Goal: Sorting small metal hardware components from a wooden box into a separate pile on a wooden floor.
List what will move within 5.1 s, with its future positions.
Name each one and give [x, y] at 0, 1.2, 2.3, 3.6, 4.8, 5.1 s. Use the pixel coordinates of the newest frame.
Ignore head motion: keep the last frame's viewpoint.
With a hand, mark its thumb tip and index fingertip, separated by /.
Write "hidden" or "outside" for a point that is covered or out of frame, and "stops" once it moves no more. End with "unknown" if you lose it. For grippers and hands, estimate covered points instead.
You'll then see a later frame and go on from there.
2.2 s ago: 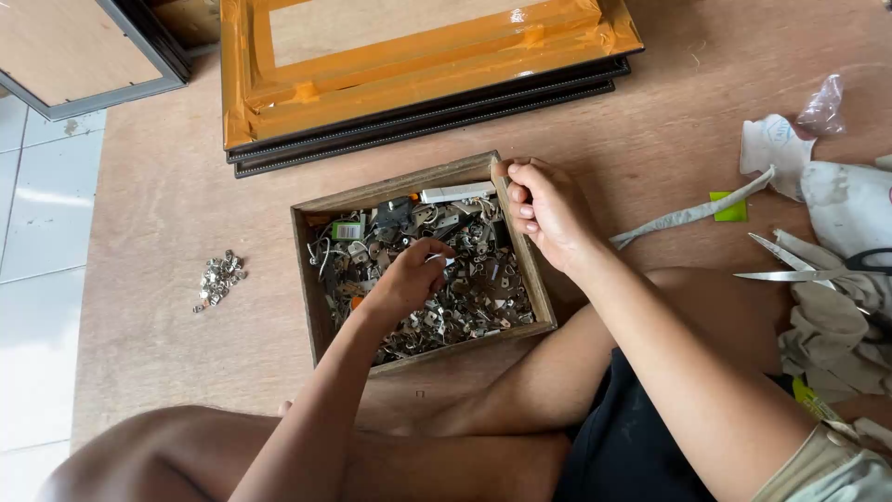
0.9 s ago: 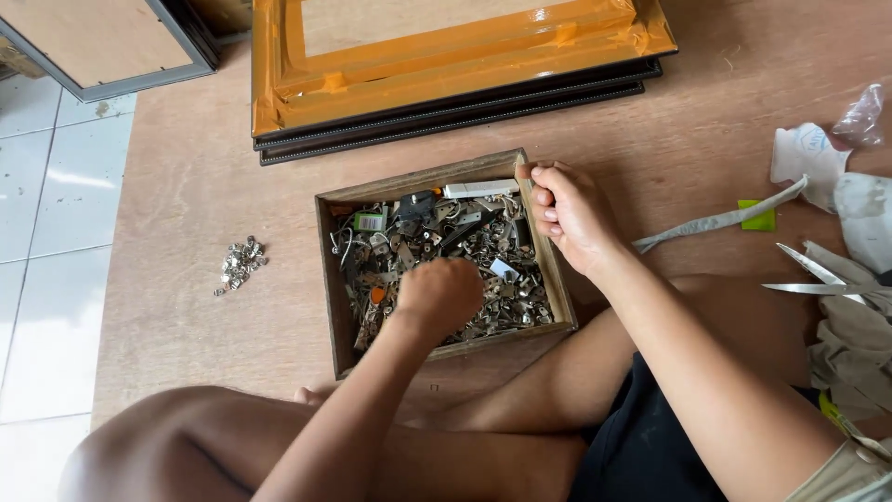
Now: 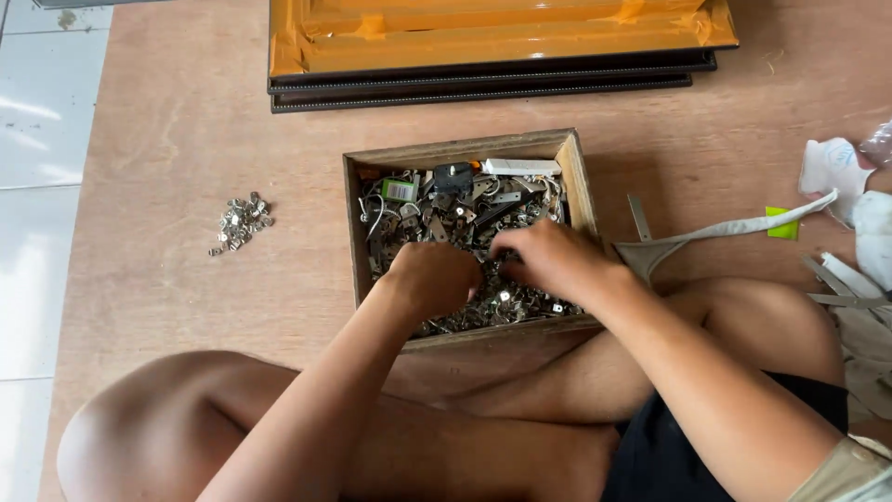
left hand: [460, 289]/[467, 292] [462, 296]/[460, 282] [447, 258]/[454, 260] [492, 284]/[498, 287] [499, 292]/[527, 299] [505, 297]/[517, 303]
right hand: [507, 262]/[493, 250] [557, 287]/[556, 285] [574, 265]/[550, 259] [575, 286]/[557, 281] [586, 294]/[585, 306] [562, 275]/[564, 278]

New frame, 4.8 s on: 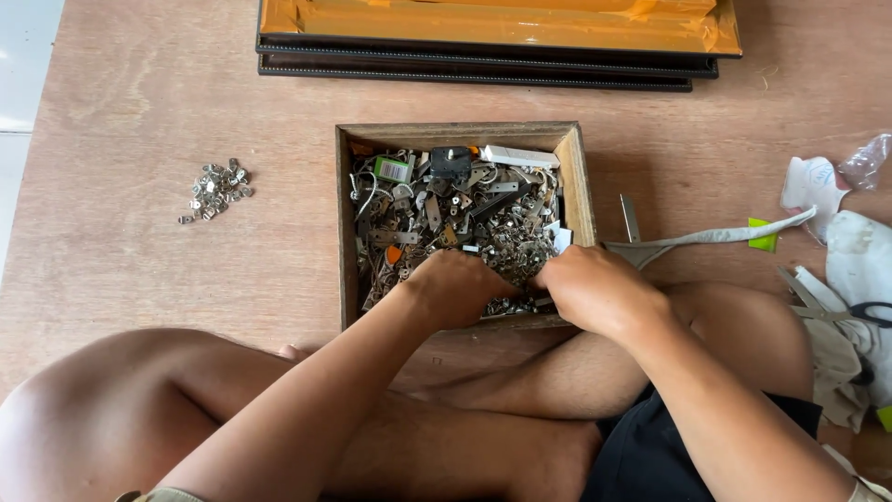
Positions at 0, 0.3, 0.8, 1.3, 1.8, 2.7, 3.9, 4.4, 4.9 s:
left hand: [477, 288]/[504, 296] [483, 293]/[494, 299] [466, 206]/[490, 211] [478, 215]/[496, 218] [487, 207]/[487, 212] [489, 217]/[487, 206] [499, 221]/[497, 217] [492, 213]/[495, 219] [487, 200]/[490, 216]
right hand: [566, 295]/[564, 306] [542, 273]/[543, 277] [524, 273]/[525, 279] [522, 273]/[528, 278] [529, 242]/[519, 244] [511, 245]/[515, 246] [513, 215]/[508, 218] [513, 213]/[506, 215] [508, 208]/[502, 210]

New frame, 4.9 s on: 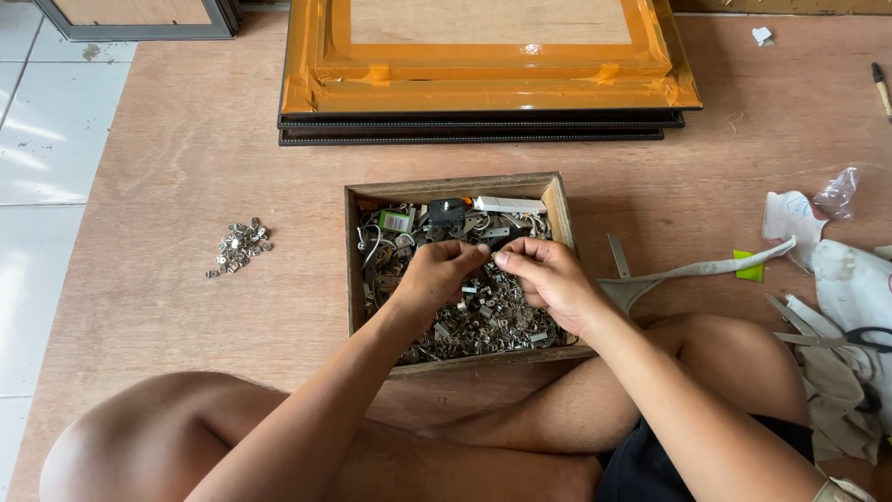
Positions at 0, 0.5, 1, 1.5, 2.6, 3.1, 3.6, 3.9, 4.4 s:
few small metal clips: hidden hidden hidden hidden hidden [511, 257] [497, 256] stops
left hand: [481, 251]/[486, 265] [460, 280]/[471, 284] [480, 265]/[486, 267] [486, 266]/[491, 273] [475, 257]/[475, 264] [474, 265]/[475, 273] [475, 261]/[479, 271] [475, 258]/[479, 269] [482, 261]/[483, 267]
right hand: [501, 257]/[496, 259] [515, 245]/[516, 245] [537, 229]/[524, 241] [494, 262]/[498, 269] [497, 299]/[498, 303] [501, 263]/[498, 256] [498, 256]/[494, 253] [497, 249]/[495, 248] [495, 252]/[497, 243]

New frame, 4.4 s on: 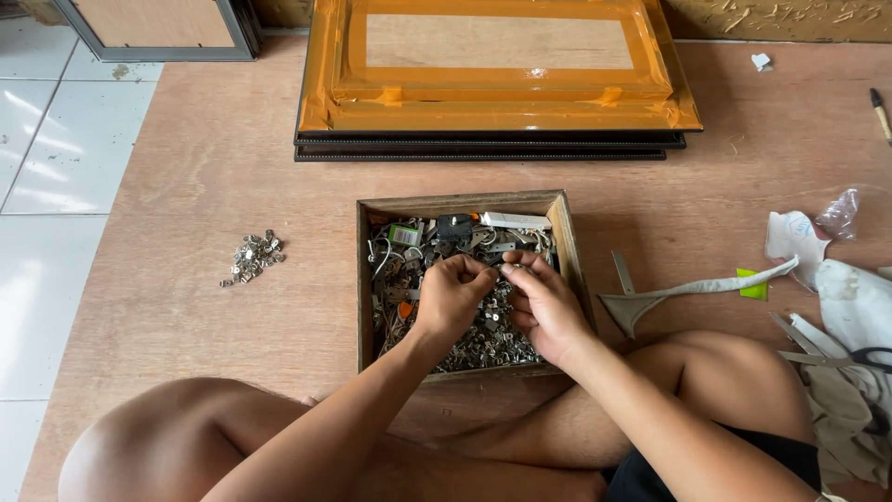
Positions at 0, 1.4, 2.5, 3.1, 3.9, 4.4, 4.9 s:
wooden box of metal hardware: [474, 286] [474, 286] [474, 286] [474, 286] [485, 238] [501, 240] [501, 236]
few small metal clips: [503, 268] [490, 279] [287, 244] hidden hidden hidden hidden
left hand: [490, 276]/[492, 281] [479, 281]/[481, 283] [99, 278]/[119, 256] [77, 283]/[105, 258] [392, 267]/[375, 260] [394, 266]/[392, 266] [393, 256]/[385, 249]
right hand: [504, 267]/[505, 258] [494, 280]/[491, 283] [258, 229]/[257, 232] [272, 207]/[264, 194] [417, 339]/[402, 310] [414, 326]/[407, 316] [410, 304]/[421, 299]

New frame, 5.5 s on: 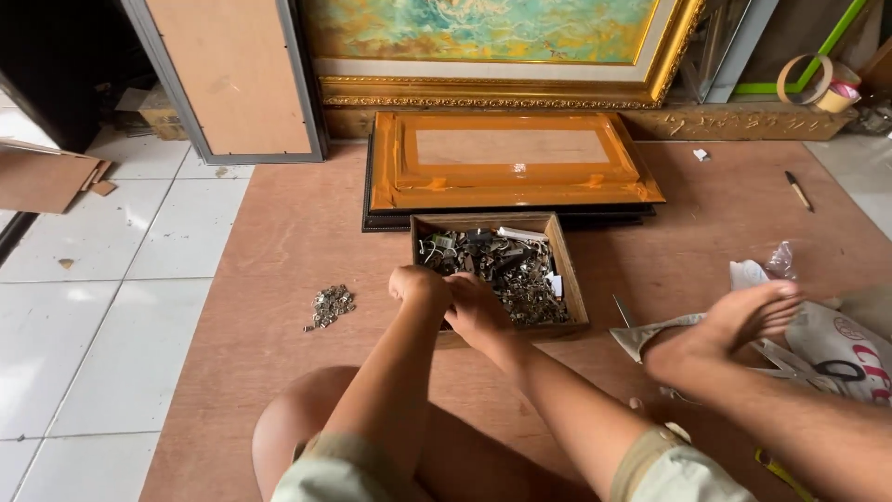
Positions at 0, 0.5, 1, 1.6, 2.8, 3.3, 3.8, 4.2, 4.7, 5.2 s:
wooden box of metal hardware: [496, 273] [501, 256] [503, 258] [504, 259] [491, 296] stops
left hand: [427, 290]/[415, 295] [476, 206]/[491, 214] [483, 204]/[502, 200] [476, 209]/[508, 215] [467, 246]/[494, 253] [498, 309]/[485, 307] [470, 303]/[471, 300] [486, 290]/[479, 286] stops
right hand: [443, 302]/[434, 292] [472, 266]/[460, 266] [484, 270]/[482, 262] [488, 283]/[484, 276] [507, 315]/[502, 326] [499, 337]/[497, 323] [487, 347]/[486, 330] [521, 316]/[517, 307] stops

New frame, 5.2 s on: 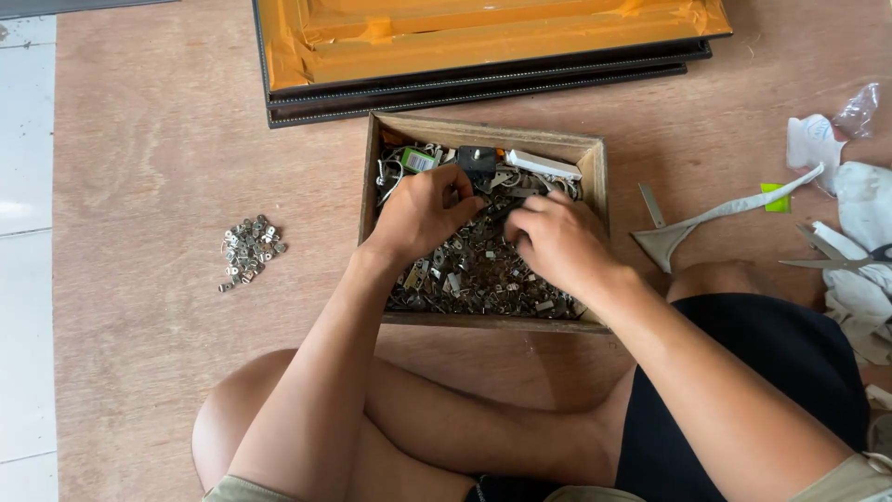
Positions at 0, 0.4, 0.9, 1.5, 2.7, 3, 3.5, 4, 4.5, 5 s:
right hand: [518, 234]/[510, 229] [522, 237]/[515, 231] [514, 256]/[498, 248] [533, 248]/[521, 239] [517, 242]/[511, 233] [522, 241]/[518, 234] [506, 251]/[511, 245] [527, 233]/[524, 225] [521, 258]/[515, 263] [520, 255]/[522, 256]

